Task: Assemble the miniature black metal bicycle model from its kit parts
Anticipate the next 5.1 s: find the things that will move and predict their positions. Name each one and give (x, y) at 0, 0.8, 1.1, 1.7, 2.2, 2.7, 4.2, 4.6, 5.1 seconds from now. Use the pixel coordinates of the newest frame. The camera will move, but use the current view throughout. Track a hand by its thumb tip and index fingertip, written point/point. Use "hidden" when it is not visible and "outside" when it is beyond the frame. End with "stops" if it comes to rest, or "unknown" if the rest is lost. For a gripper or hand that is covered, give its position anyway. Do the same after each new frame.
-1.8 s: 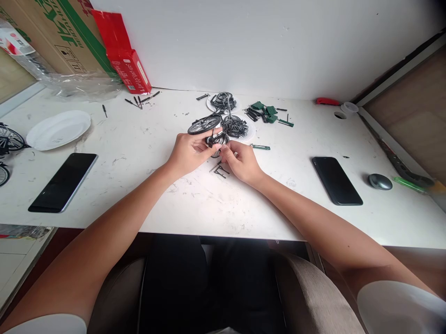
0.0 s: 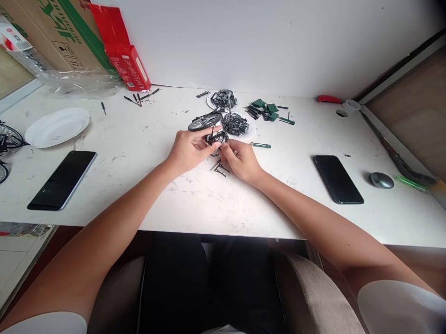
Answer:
left hand: (220, 146)/(222, 128) (219, 146)/(221, 129) (218, 145)/(220, 130) (218, 146)/(219, 133) (219, 147)/(219, 135) stops
right hand: (221, 140)/(224, 157) (218, 142)/(223, 158) (217, 144)/(223, 158) (215, 145)/(223, 159) (216, 146)/(223, 160) (215, 146)/(223, 160) (215, 149)/(223, 159) stops

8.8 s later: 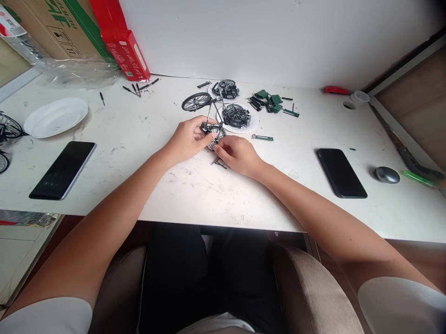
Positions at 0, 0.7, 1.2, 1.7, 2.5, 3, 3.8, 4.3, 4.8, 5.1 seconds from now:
right hand: (215, 146)/(222, 155) (216, 147)/(221, 155) (216, 147)/(221, 155) (215, 147)/(221, 155) (217, 140)/(224, 143) stops

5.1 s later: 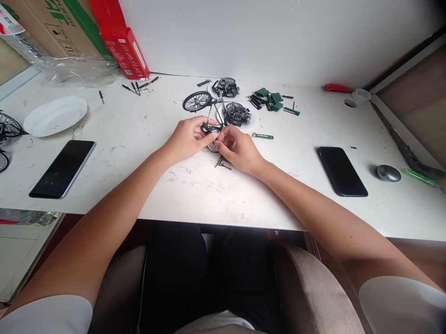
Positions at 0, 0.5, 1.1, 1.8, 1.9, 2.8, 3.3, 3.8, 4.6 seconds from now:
right hand: (216, 144)/(221, 142) (216, 144)/(221, 142) (215, 145)/(221, 142) (216, 145)/(221, 142) (216, 145)/(221, 142) (218, 140)/(220, 141) (221, 140)/(221, 142) (220, 137)/(224, 138) (224, 137)/(221, 138)

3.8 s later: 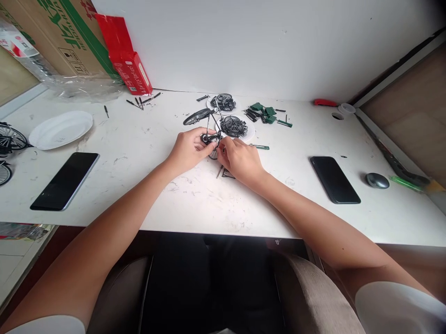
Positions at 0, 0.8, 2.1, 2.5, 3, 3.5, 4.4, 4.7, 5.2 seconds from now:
miniature black bicycle model: (211, 126) (209, 124) (209, 123) (203, 118) (199, 118) (177, 112) (179, 111) (180, 112) (188, 118)
small U-shaped kickstand: (229, 174) (229, 174) (229, 174) (229, 174) (229, 174) (229, 174) (229, 166) (227, 147) (221, 141)
left hand: (216, 146)/(215, 136) (217, 142)/(215, 133) (217, 143)/(216, 132) (215, 135)/(212, 126) (213, 132)/(209, 125) (194, 117)/(188, 115) (195, 119)/(188, 115) (198, 119)/(190, 116) (204, 121)/(198, 123)
right hand: (219, 148)/(223, 149) (223, 149)/(220, 149) (220, 147)/(220, 147) (228, 135)/(231, 140) (220, 141)/(229, 151) (219, 165)/(228, 161) (229, 171)/(229, 167) (221, 151)/(221, 153) (220, 143)/(222, 141)

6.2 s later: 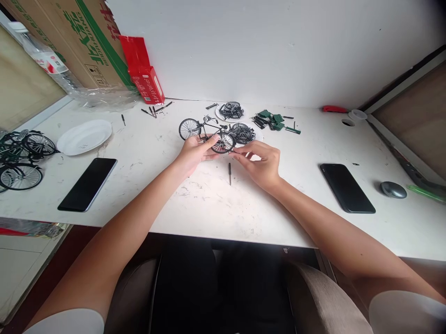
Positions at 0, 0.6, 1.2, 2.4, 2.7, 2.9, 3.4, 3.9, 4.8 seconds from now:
miniature black bicycle model: (207, 133) (206, 132) (206, 133) (206, 131) (205, 130) (203, 129) (204, 130) (204, 130) (192, 125)
small U-shaped kickstand: (231, 151) (228, 150) (227, 149) (227, 150) (226, 151) (224, 150) (227, 150) (226, 151) (216, 143)
left hand: (221, 134)/(217, 137) (220, 134)/(215, 136) (222, 135)/(217, 139) (227, 145)/(218, 138) (227, 146)/(215, 137) (225, 145)/(213, 136) (227, 147)/(215, 137) (227, 147)/(216, 137) (219, 138)/(205, 130)
right hand: (232, 154)/(231, 153) (233, 153)/(229, 156) (234, 154)/(230, 154) (230, 156)/(231, 156) (228, 158)/(229, 157) (227, 158)/(227, 156) (228, 157)/(228, 157) (227, 158)/(227, 160) (217, 179)/(210, 163)

